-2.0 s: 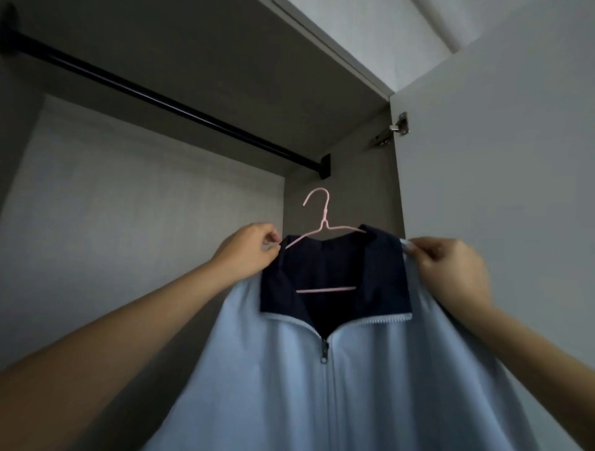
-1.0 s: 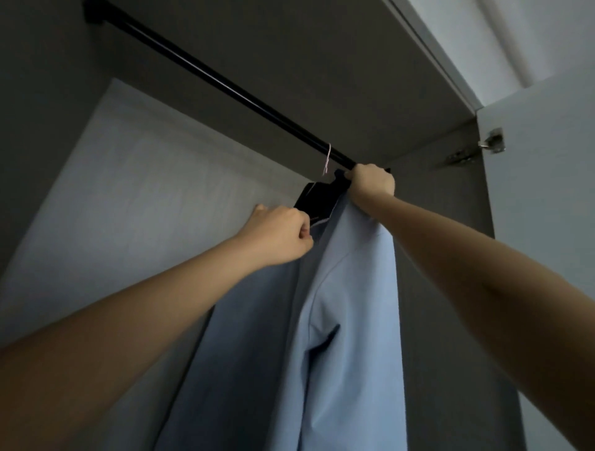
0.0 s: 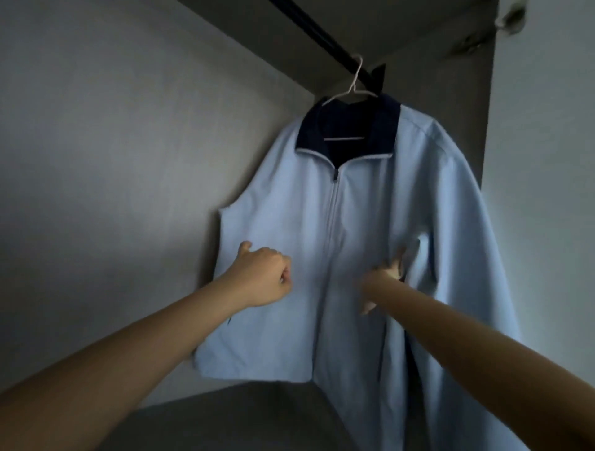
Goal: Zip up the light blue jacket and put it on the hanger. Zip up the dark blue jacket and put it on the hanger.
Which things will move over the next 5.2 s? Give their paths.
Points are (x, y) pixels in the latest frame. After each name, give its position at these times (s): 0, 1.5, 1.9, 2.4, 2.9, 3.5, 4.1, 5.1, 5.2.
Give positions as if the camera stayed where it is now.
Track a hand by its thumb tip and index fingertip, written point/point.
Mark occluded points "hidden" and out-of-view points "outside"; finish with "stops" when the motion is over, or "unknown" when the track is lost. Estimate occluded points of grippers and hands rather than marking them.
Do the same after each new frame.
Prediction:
left hand: (286, 277)/(285, 280) outside unknown

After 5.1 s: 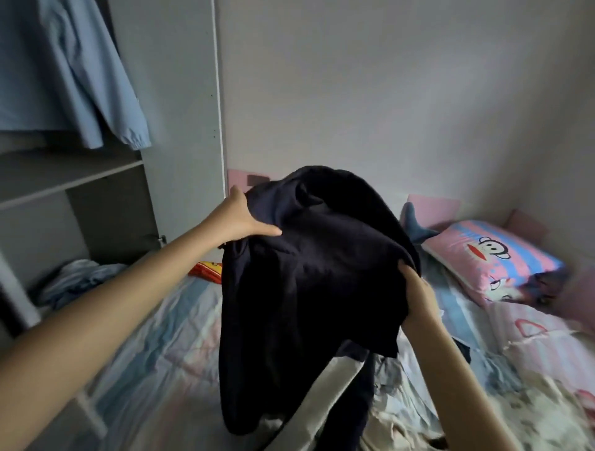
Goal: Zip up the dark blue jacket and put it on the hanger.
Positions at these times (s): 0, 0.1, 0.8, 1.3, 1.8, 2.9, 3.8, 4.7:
dark blue and cream hooded jacket: (311, 288) (303, 314) (300, 309) (293, 323) (299, 346) (296, 362) (297, 371) (292, 382)
left hand: (283, 230)/(243, 199) (280, 269)/(246, 218) (255, 203)/(250, 186) (280, 259)/(272, 245) (240, 392)/(232, 385) (257, 430)/(266, 434) (272, 423)/(272, 423) (283, 410)/(284, 412)
right hand: (391, 261)/(387, 270) (390, 264)/(385, 285) (362, 213)/(365, 218) (313, 270)/(330, 258) (289, 429)/(299, 407) (309, 446)/(304, 441) (292, 427)/(294, 438) (286, 419)/(284, 416)

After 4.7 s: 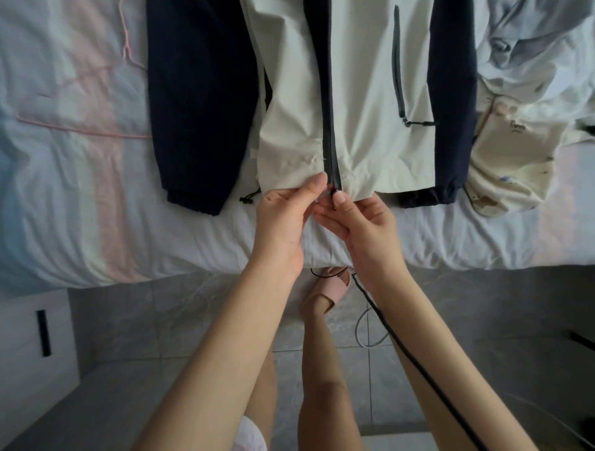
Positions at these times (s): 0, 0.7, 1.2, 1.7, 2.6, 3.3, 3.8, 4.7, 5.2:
dark blue and cream hooded jacket: (316, 93) (316, 101) (317, 108) (315, 105) (294, 97) (279, 94) (270, 92) (249, 92) (242, 88)
left hand: (324, 180)/(328, 187) (321, 181)/(317, 182) (325, 186)/(325, 190) (318, 193)/(317, 205) (276, 208)/(282, 216) (249, 185)/(250, 176) (230, 179)/(231, 193) (226, 186)/(227, 197) (223, 192)/(225, 201)
right hand: (335, 196)/(330, 194) (326, 194)/(327, 192) (332, 191)/(331, 194) (328, 197)/(319, 204) (287, 184)/(289, 186) (252, 162)/(255, 167) (233, 166)/(235, 164) (233, 163)/(238, 172) (240, 184)/(231, 182)

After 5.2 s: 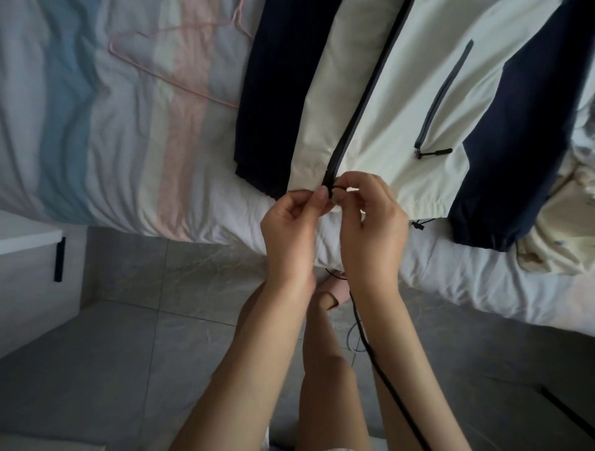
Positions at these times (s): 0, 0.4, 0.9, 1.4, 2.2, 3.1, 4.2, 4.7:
dark blue and cream hooded jacket: (386, 102) (386, 104) (397, 88) (412, 46) (411, 59) (428, 76) (407, 58) (396, 59)
left hand: (324, 191)/(327, 201) (332, 188)/(335, 200) (339, 154)/(341, 168) (332, 162)/(334, 184) (322, 149)/(324, 177) (355, 178)/(353, 178) (315, 137)/(322, 161) (312, 147)/(310, 178)
right hand: (346, 190)/(338, 185) (357, 177)/(356, 180) (358, 147)/(353, 145) (353, 159)/(352, 162) (348, 165)/(344, 158) (374, 175)/(368, 163) (328, 132)/(329, 134) (325, 138)/(330, 147)

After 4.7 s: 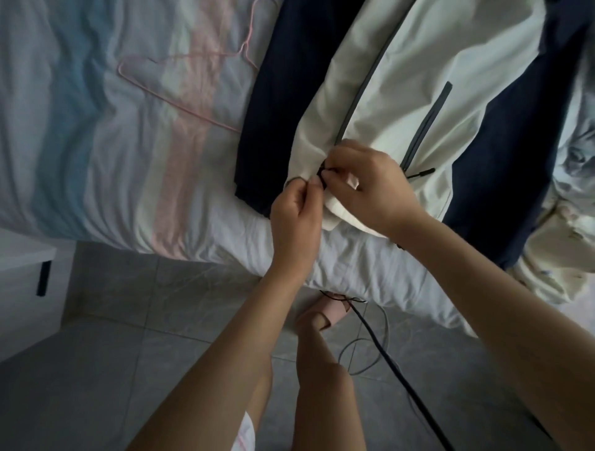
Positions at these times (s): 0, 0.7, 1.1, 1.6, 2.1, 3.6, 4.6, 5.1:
dark blue and cream hooded jacket: (395, 102) (398, 110) (404, 123) (419, 138) hidden outside hidden hidden
left hand: (314, 177)/(312, 207) (304, 195)/(326, 208) (329, 207)/(335, 228) (348, 233)/(343, 262) unknown
right hand: (327, 170)/(332, 178) (337, 204)/(332, 209) (342, 230)/(337, 229) (367, 238)/(361, 254) (531, 308)/(505, 343) unknown

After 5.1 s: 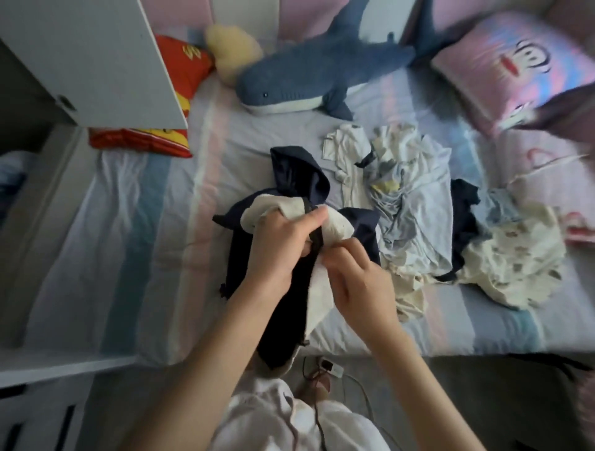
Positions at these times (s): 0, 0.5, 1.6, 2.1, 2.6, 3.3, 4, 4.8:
dark blue and cream hooded jacket: (297, 228) (290, 227) (325, 234) (330, 238) (329, 240) (329, 246) (323, 246) (320, 251)
left hand: (329, 209)/(320, 223) (318, 190)/(308, 216) (340, 228)/(350, 234) (349, 225)/(355, 233) (346, 223)/(348, 227) (344, 227)/(347, 234) (337, 223)/(337, 229) (336, 237)/(337, 239)
right hand: (330, 260)/(326, 258) (299, 225)/(305, 236) (355, 242)/(358, 247) (352, 239)/(361, 251) (351, 237)/(355, 245) (350, 239)/(353, 246) (348, 227)/(350, 245) (351, 231)/(333, 248)

